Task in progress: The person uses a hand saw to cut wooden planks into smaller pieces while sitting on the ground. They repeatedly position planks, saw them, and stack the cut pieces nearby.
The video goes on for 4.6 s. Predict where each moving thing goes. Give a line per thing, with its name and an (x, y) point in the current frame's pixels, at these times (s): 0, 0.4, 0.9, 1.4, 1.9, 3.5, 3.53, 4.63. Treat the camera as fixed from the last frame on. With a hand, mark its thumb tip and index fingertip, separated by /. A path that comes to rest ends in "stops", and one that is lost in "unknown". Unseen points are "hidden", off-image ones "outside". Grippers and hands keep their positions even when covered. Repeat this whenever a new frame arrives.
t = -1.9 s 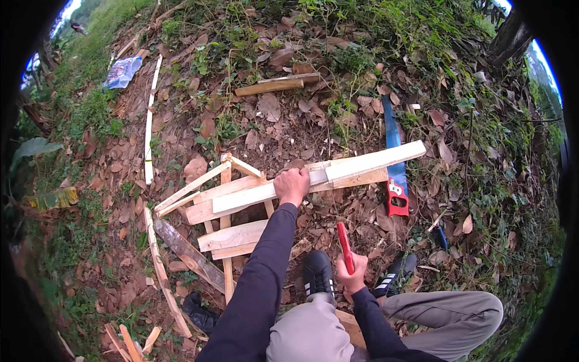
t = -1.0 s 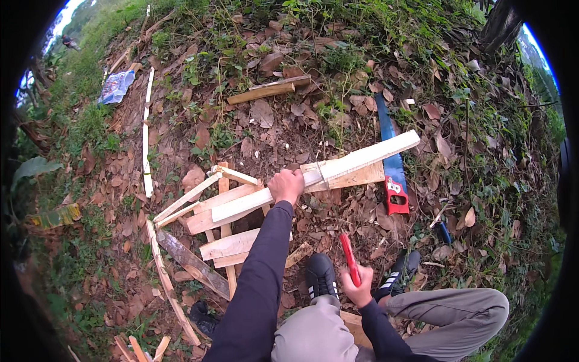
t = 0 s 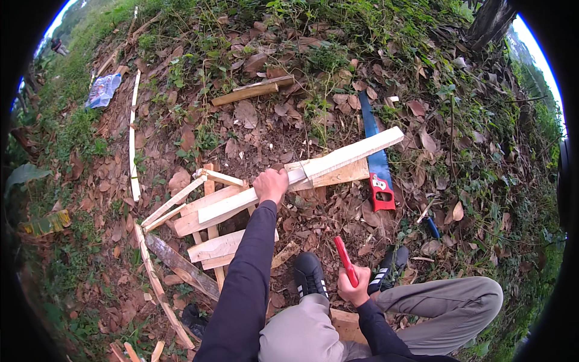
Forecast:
black-bladed hand saw with red handle: (329, 224) (322, 208) (321, 214) (322, 212) (322, 210) (323, 212) (321, 213) (343, 274)
right hand: (342, 273)/(343, 277) (337, 257)/(339, 260) (334, 264)/(339, 270) (328, 260)/(335, 269) (332, 261)/(337, 270) (331, 260)/(336, 266) (329, 261)/(334, 267) (358, 330)/(363, 334)

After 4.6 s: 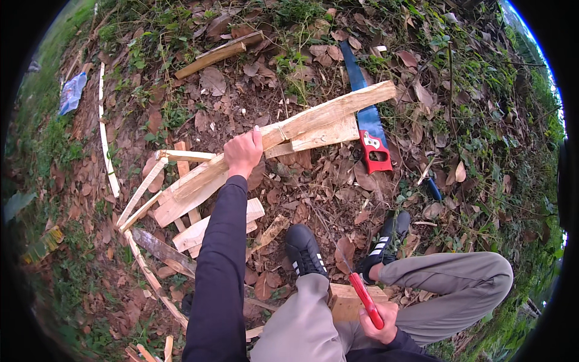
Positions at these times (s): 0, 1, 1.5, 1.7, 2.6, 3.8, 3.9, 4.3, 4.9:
black-bladed hand saw with red handle: (338, 249) (334, 227) (333, 226) (332, 225) (335, 229) (334, 227) (333, 227) (328, 223) (330, 222)
right hand: (360, 313)/(366, 316) (355, 292)/(359, 293) (353, 292)/(356, 293) (352, 292)/(355, 294) (350, 283)/(353, 287) (353, 290)/(355, 290) (353, 290)/(355, 290) (347, 283)/(350, 285) (350, 285)/(356, 290)

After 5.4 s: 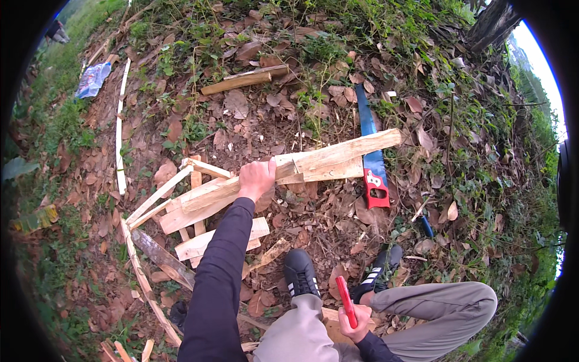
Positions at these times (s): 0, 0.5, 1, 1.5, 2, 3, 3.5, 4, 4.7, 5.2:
black-bladed hand saw with red handle: (330, 253) (329, 254) (319, 260) (324, 256) (323, 244) (326, 243) (327, 245) (309, 213) (301, 192) (303, 197)
right hand: (341, 311)/(345, 314) (337, 313)/(341, 318) (330, 314)/(334, 319) (335, 314)/(337, 318) (336, 306)/(339, 311) (338, 299)/(340, 302) (339, 298)/(341, 301) (324, 267)/(327, 270) (316, 249)/(320, 253) (316, 248)/(318, 252)

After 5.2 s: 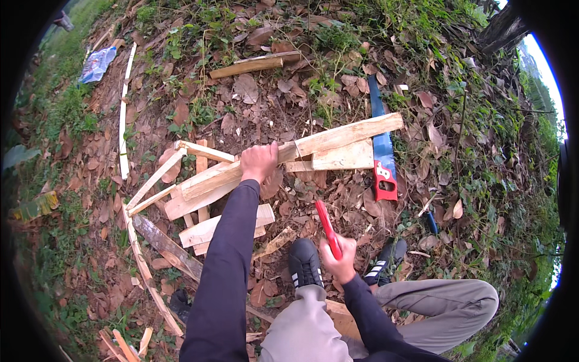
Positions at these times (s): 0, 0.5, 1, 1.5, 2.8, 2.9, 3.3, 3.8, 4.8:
long pale wooden plank: (291, 151) (294, 152) (299, 158) (296, 165) (313, 156) (315, 157) (312, 151) (292, 159) (292, 167)
black-bladed hand saw with red handle: (313, 186) (319, 194) (325, 192) (318, 194) (342, 203) (344, 202) (342, 194) (316, 201) (324, 203)
left hand: (276, 142)/(269, 155) (277, 142)/(268, 155) (285, 148)/(276, 163) (282, 157)/(275, 171) (290, 144)/(281, 157) (291, 145)/(282, 157) (290, 142)/(282, 154) (265, 157)/(258, 169) (268, 159)/(264, 172)
right hand: (324, 240)/(326, 243) (327, 241)/(329, 247) (331, 249)/(336, 257) (328, 252)/(336, 261) (347, 254)/(351, 262) (348, 255)/(352, 263) (348, 246)/(353, 254) (328, 255)/(334, 260) (338, 257)/(343, 263)

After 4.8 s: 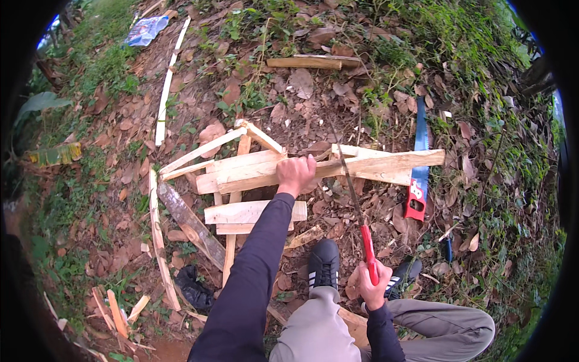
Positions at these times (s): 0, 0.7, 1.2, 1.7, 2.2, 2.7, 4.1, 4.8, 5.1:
long pale wooden plank: (332, 168) (336, 172) (338, 174) (338, 169) (328, 162) (329, 156) (332, 158) (332, 155) (330, 160)
black-bladed hand saw with red handle: (358, 209) (360, 216) (363, 223) (364, 219) (369, 207) (352, 203) (351, 229) (346, 175) (342, 184)
left hand: (311, 156)/(304, 168) (314, 164)/(306, 175) (317, 154)/(312, 163) (320, 150)/(312, 163) (319, 168)/(316, 158) (311, 165)/(309, 156) (309, 165)/(307, 158) (306, 165)/(303, 157) (307, 169)/(303, 162)
right hand: (362, 263)/(364, 270) (361, 267)/(365, 277) (363, 273)/(367, 282) (366, 272)/(368, 277) (376, 263)/(377, 271) (353, 260)/(359, 270) (347, 277)/(350, 284) (342, 231)/(344, 236) (340, 241)/(345, 245)

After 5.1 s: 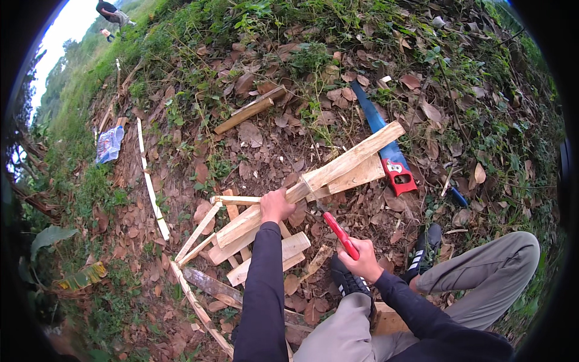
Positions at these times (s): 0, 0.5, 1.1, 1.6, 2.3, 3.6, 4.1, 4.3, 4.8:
long pale wooden plank: (307, 185) (320, 185) (312, 178) (312, 178) (303, 175) (299, 190) (298, 254) (321, 246) (393, 202)
black-bladed hand saw with red handle: (316, 204) (330, 206) (392, 162) (419, 144) (410, 129) stops
blue-bladed hand saw with red handle: (390, 149) (390, 149) (390, 149) (390, 149) (383, 141) (433, 136) (464, 147) (425, 181) (418, 196)
left hand: (292, 203)/(285, 199) (300, 206)/(292, 201) (296, 199)/(289, 194) (296, 198)/(289, 194) (291, 201)/(284, 197) (295, 211)/(280, 201) (304, 271)/(287, 266) (326, 267)/(308, 258) (309, 249)/(306, 249)
right hand: (341, 250)/(348, 251) (355, 254)/(358, 254) (440, 230)/(445, 242) (450, 192)/(456, 204) (409, 187)/(412, 178) (462, 169)/(464, 190) (467, 193)/(467, 204) (410, 209)/(416, 201) (391, 197)/(402, 189)

